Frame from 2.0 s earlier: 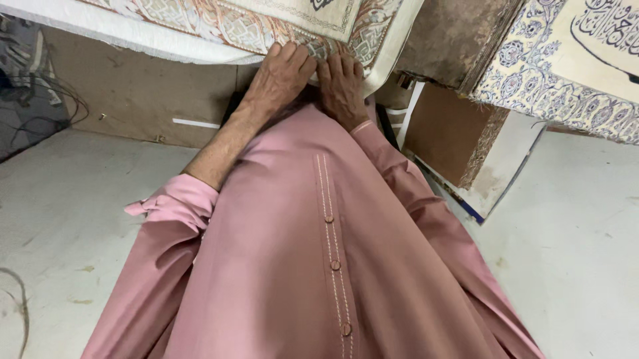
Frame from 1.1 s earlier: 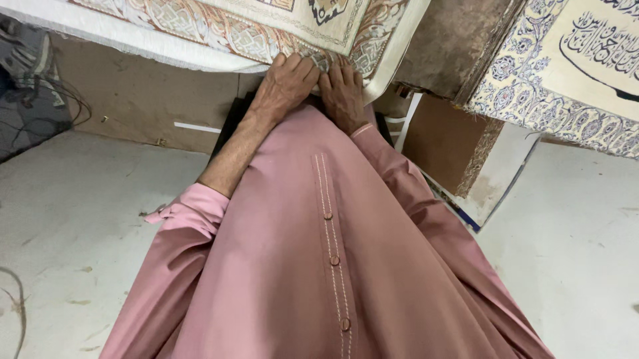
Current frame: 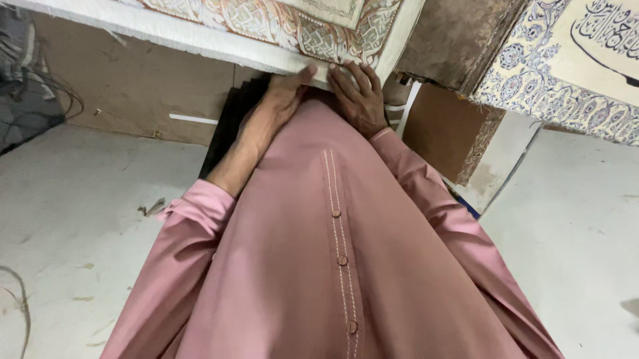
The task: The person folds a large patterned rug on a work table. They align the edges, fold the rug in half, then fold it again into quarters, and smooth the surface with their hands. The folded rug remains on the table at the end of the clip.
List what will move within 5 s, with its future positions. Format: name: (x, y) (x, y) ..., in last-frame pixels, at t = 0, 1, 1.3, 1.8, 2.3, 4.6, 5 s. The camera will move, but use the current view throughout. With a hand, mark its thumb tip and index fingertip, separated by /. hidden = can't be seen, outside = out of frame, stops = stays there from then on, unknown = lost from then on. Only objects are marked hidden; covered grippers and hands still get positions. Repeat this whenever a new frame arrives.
cream and tan calligraphy rug: (275, 22) (281, 19) (279, 18) (276, 16) (275, 11) outside outside
left hand: (311, 69)/(309, 56) (311, 57)/(301, 40) (318, 63)/(307, 42) (330, 65)/(319, 45) (328, 67)/(319, 48) (312, 81)/(297, 73) (317, 76)/(306, 70)
right hand: (332, 94)/(329, 75) (331, 61)/(349, 62) (331, 62)/(348, 59) (336, 66)/(352, 58) (338, 70)/(351, 60) unknown

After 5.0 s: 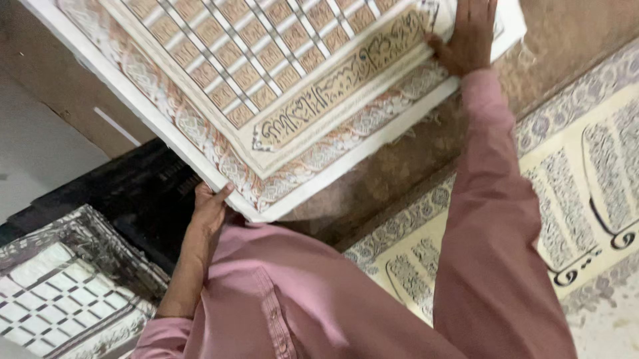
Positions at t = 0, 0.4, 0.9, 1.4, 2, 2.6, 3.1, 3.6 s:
cream and tan calligraphy rug: (245, 45) outside outside (327, 64) (345, 69) (344, 60) (343, 71) (356, 86)
left hand: (233, 186)/(230, 175) (249, 183)/(247, 175) (255, 181)/(253, 170) (265, 183)/(262, 170) (273, 178)/(270, 163) (266, 166)/(269, 157) (262, 165)/(271, 163) (265, 176)/(274, 172)

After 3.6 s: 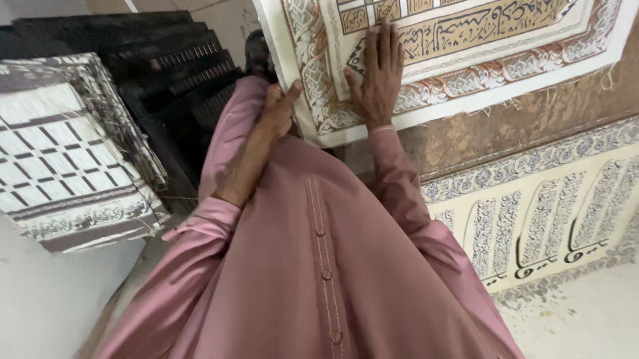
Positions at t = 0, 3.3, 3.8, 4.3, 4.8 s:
cream and tan calligraphy rug: (444, 20) (380, 2) (428, 1) outside outside
left hand: (299, 85)/(307, 86) (259, 61)/(256, 49) (270, 41)/(272, 38) (269, 28)/(275, 28) (284, 39)/(287, 36)

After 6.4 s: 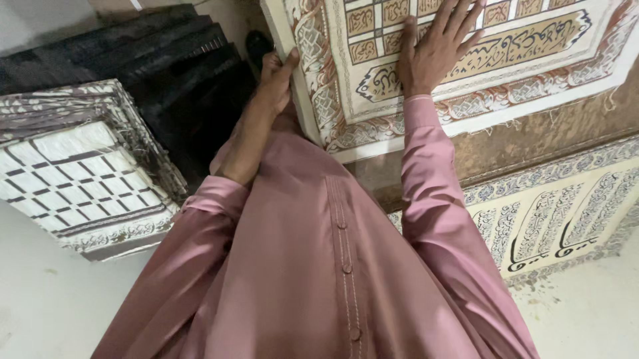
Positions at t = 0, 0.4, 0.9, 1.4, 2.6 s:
cream and tan calligraphy rug: (449, 25) (458, 21) (459, 24) (457, 19) (458, 8)
left hand: (296, 51)/(305, 54) (305, 42)/(304, 54) (303, 41)/(316, 44) (304, 39)/(312, 47) (295, 24)/(291, 17)
right hand: (410, 17)/outside (292, 93)/(329, 38) (326, 86)/(364, 32) (309, 71)/(350, 13) (335, 35)/outside

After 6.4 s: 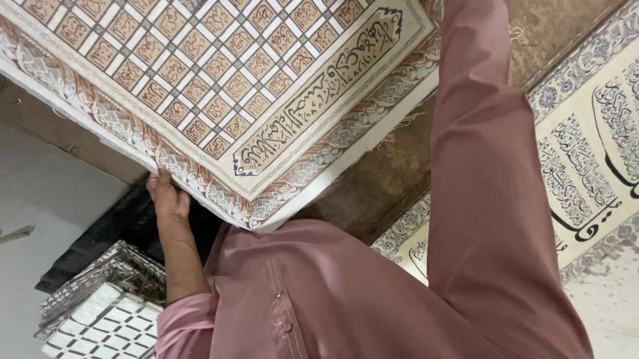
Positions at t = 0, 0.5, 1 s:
cream and tan calligraphy rug: (215, 45) (233, 64) (290, 45)
left hand: (162, 164)/(166, 156) (171, 158)/(172, 149) (178, 146)/(180, 139)

